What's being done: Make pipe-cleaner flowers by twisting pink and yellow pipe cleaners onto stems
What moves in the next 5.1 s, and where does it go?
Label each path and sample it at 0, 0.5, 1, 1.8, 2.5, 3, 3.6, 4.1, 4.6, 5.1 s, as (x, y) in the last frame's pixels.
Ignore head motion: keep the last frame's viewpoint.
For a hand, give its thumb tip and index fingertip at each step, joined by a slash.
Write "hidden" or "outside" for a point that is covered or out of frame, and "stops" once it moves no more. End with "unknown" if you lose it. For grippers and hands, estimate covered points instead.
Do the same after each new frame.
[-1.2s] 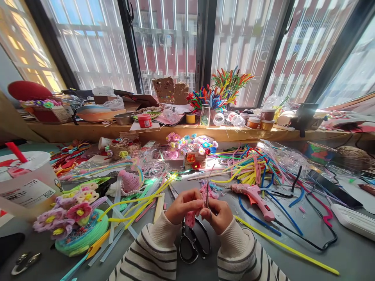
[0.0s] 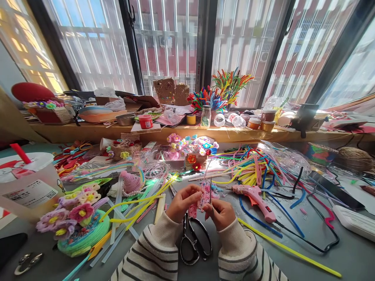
pink pipe-cleaner flower: (193, 209) (195, 214) (199, 217) (194, 203) (195, 206) (194, 207) (196, 207) (196, 207) (197, 207) (195, 211)
thin dark stem wire: (210, 198) (221, 193) (229, 194) (202, 205) (203, 208) stops
left hand: (201, 194)/(201, 195) (208, 201)/(202, 207) (210, 208)/(208, 212) (199, 191)/(198, 197) (200, 193)/(197, 199) (200, 193)/(197, 198) (201, 195)/(198, 200) stops
right hand: (203, 204)/(206, 220) (209, 196)/(206, 197) (221, 188)/(216, 191) (199, 212)/(197, 223) (194, 214)/(211, 224) (193, 212)/(210, 224) (194, 213)/(209, 223) (195, 212)/(207, 223) (197, 209)/(207, 224) (196, 216)/(206, 226)

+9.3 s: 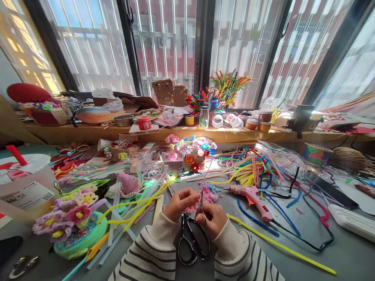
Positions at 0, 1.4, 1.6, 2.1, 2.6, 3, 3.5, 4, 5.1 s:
pink pipe-cleaner flower: (191, 208) (189, 210) (188, 212) (189, 210) (189, 212) (192, 195) (190, 173) (193, 170) (206, 171)
thin dark stem wire: (202, 207) (204, 205) (202, 206) (206, 201) (203, 205) (211, 197) (213, 197) (208, 203) (199, 207)
left hand: (200, 195)/(191, 202) (198, 195)/(192, 203) (199, 197)/(192, 205) (198, 196)/(192, 204) (199, 199)/(192, 206) (194, 188)/(195, 190) (193, 188)/(196, 180) (197, 191)/(196, 182) (198, 193)/(195, 200)
right hand: (196, 215)/(199, 223) (195, 212)/(208, 224) (193, 217)/(205, 224) (197, 209)/(209, 223) (195, 212)/(207, 225) (202, 199)/(204, 214) (203, 198)/(204, 206) (197, 203)/(197, 210) (195, 216)/(194, 228)

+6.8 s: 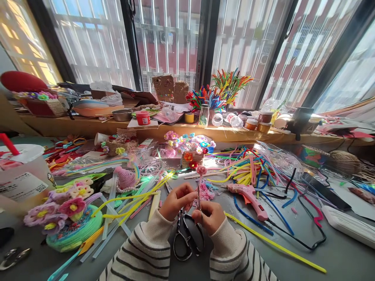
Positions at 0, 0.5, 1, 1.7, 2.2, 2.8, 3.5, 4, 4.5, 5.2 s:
left hand: (197, 194)/(191, 199) (195, 192)/(189, 197) (197, 193)/(190, 198) (196, 193)/(189, 198) (198, 197)/(191, 201) (198, 197)/(191, 201) (200, 196)/(191, 199) (201, 200)/(192, 202) (201, 198)/(191, 200) (200, 197)/(190, 199)
right hand: (191, 211)/(200, 223) (191, 210)/(198, 226) (195, 211)/(191, 222) (189, 208)/(202, 221) (191, 209)/(197, 223) (192, 209)/(195, 225) (193, 208)/(194, 224) (194, 206)/(194, 222) (191, 205)/(199, 221) (195, 206)/(195, 222)

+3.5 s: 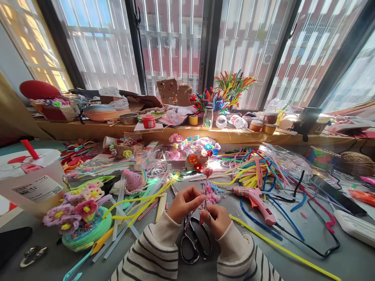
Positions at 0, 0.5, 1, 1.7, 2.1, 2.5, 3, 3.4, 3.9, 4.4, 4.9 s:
right hand: (201, 210)/(201, 227) (201, 208)/(201, 224) (198, 208)/(206, 223) (202, 209)/(202, 224) (202, 209)/(201, 223) (199, 207)/(209, 223) stops

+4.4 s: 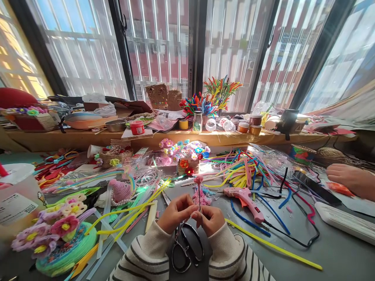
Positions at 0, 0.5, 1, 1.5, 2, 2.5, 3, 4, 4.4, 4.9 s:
pink pipe-cleaner flower: (199, 180) (202, 179) (201, 176) (199, 175) (206, 176) (199, 173) (199, 169) (204, 173) (201, 169) (204, 162)
left hand: (199, 207)/(189, 210) (198, 205)/(190, 209) (194, 199)/(189, 205) (196, 202)/(190, 209) (196, 202)/(189, 210) (195, 202)/(189, 211) (193, 199)/(191, 209) (192, 199)/(190, 208) (196, 204)/(195, 213) (195, 202)/(193, 210)
right hand: (192, 211)/(196, 227) (192, 211)/(198, 229) (189, 220)/(192, 232) (187, 219)/(204, 227) (191, 222)/(192, 230) (190, 223)/(197, 232) (193, 216)/(197, 230) (190, 224)/(192, 232) (191, 215)/(196, 227) (193, 219)/(189, 227)

